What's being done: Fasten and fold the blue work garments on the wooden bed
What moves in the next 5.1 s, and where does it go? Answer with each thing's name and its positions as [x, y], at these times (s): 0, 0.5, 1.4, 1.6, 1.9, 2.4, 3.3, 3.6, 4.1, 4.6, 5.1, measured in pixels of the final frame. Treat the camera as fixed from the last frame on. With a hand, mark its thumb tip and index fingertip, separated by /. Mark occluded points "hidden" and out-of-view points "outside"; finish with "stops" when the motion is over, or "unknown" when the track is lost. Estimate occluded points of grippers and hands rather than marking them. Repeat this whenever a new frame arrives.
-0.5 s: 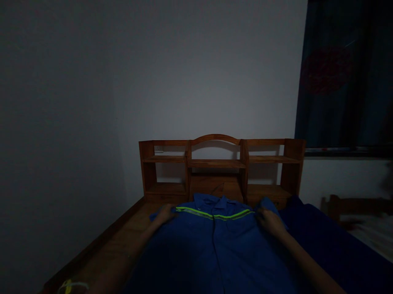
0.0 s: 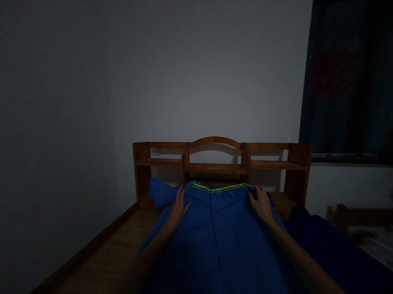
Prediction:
blue work shirt with neon stripes: [216, 241] [216, 242] [218, 259] [218, 260] [215, 263] [217, 266] [218, 269] stops
left hand: [190, 200]/[186, 188] [202, 218]/[204, 216] [214, 250]/[215, 248] [214, 247]/[215, 243] [217, 252]/[214, 247] [218, 249]/[215, 239] [218, 252]/[215, 240] [222, 252]/[219, 240] [222, 257]/[220, 241] [220, 257]/[219, 245] [221, 253]/[218, 250]
right hand: [251, 193]/[252, 188] [244, 219]/[239, 210] [227, 246]/[217, 243] [222, 245]/[217, 243] [218, 246]/[218, 247] [219, 252]/[220, 250] [219, 251]/[220, 250] [221, 249]/[221, 248] [219, 247]/[221, 249] [220, 246]/[220, 249] [223, 239]/[221, 244]

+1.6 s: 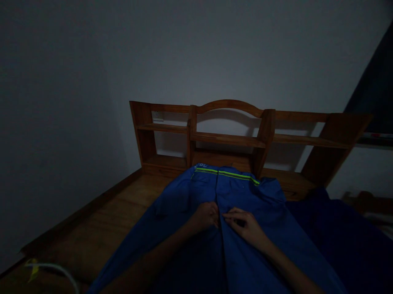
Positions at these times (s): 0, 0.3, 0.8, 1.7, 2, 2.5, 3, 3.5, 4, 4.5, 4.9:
blue work shirt with neon stripes: [222, 233] [219, 234] [221, 238] [221, 240] stops
left hand: [219, 219]/[220, 215] [221, 224]/[219, 219] [223, 222]/[220, 212] [223, 224]/[220, 212] [228, 226]/[225, 213] [227, 231]/[225, 214] [225, 230]/[225, 218] [227, 227]/[223, 222] [225, 225]/[218, 227] [220, 222]/[218, 223] [221, 218]/[221, 222]

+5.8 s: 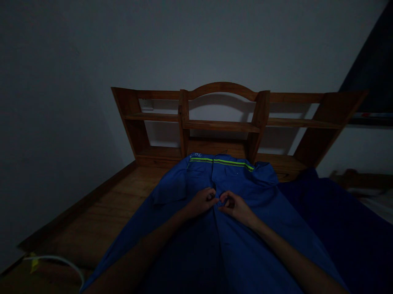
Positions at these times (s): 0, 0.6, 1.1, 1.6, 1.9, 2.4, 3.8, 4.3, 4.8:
blue work shirt with neon stripes: [218, 223] [218, 223] [218, 224] [216, 217] [215, 220] [216, 235] stops
left hand: [218, 200]/[217, 200] [218, 199]/[214, 198] [219, 199]/[215, 199] [220, 196]/[215, 197] [213, 191]/[213, 206] [212, 258]/[216, 251] [215, 257]/[218, 258] [214, 251]/[216, 254] [215, 254]/[215, 253]
right hand: [220, 208]/[222, 201] [220, 209]/[222, 202] [222, 208]/[223, 205] [221, 207]/[223, 203] [230, 228]/[224, 230] [242, 275]/[226, 255] [223, 257]/[222, 249] [224, 258]/[224, 254] [223, 259]/[223, 255]

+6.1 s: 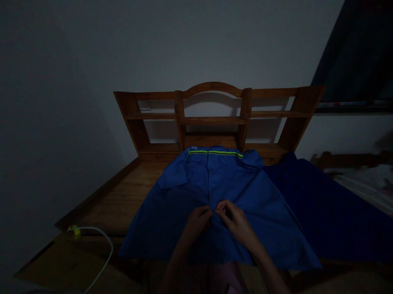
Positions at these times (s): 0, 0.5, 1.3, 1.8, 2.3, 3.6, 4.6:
blue work shirt with neon stripes: [212, 198] [212, 199] [211, 199] [211, 199] [211, 202] [206, 205] [207, 203]
left hand: [213, 211]/[214, 219] [213, 213]/[212, 221] [215, 213]/[210, 220] [209, 219]/[210, 223] [219, 282]/[214, 269] [211, 250]/[216, 249] [211, 252]/[216, 255]
right hand: [219, 211]/[218, 211] [220, 208]/[219, 214] [218, 205]/[219, 210] [223, 211]/[222, 215] [231, 263]/[224, 246] [225, 253]/[216, 250] [223, 246]/[221, 250]

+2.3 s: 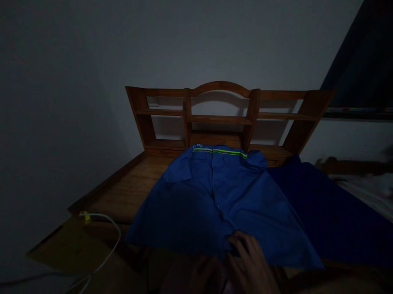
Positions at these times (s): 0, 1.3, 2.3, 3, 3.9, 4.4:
left hand: [221, 271]/[217, 260] [216, 241]/[220, 241] [215, 243]/[219, 247] [214, 249]/[218, 241] [218, 237]/[222, 247] [225, 237]/[228, 252]
right hand: [234, 255]/[228, 239] [231, 243]/[223, 240] [228, 238]/[226, 241] [226, 243]/[224, 242] [229, 243]/[225, 244] [234, 237]/[233, 241]

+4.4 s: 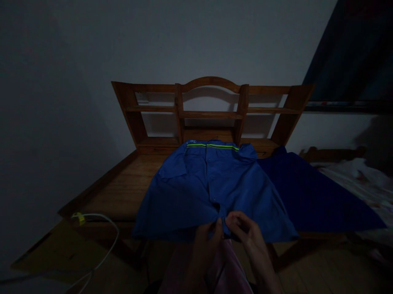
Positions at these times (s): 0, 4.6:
left hand: [221, 220]/[224, 234] [146, 158]/[153, 157]

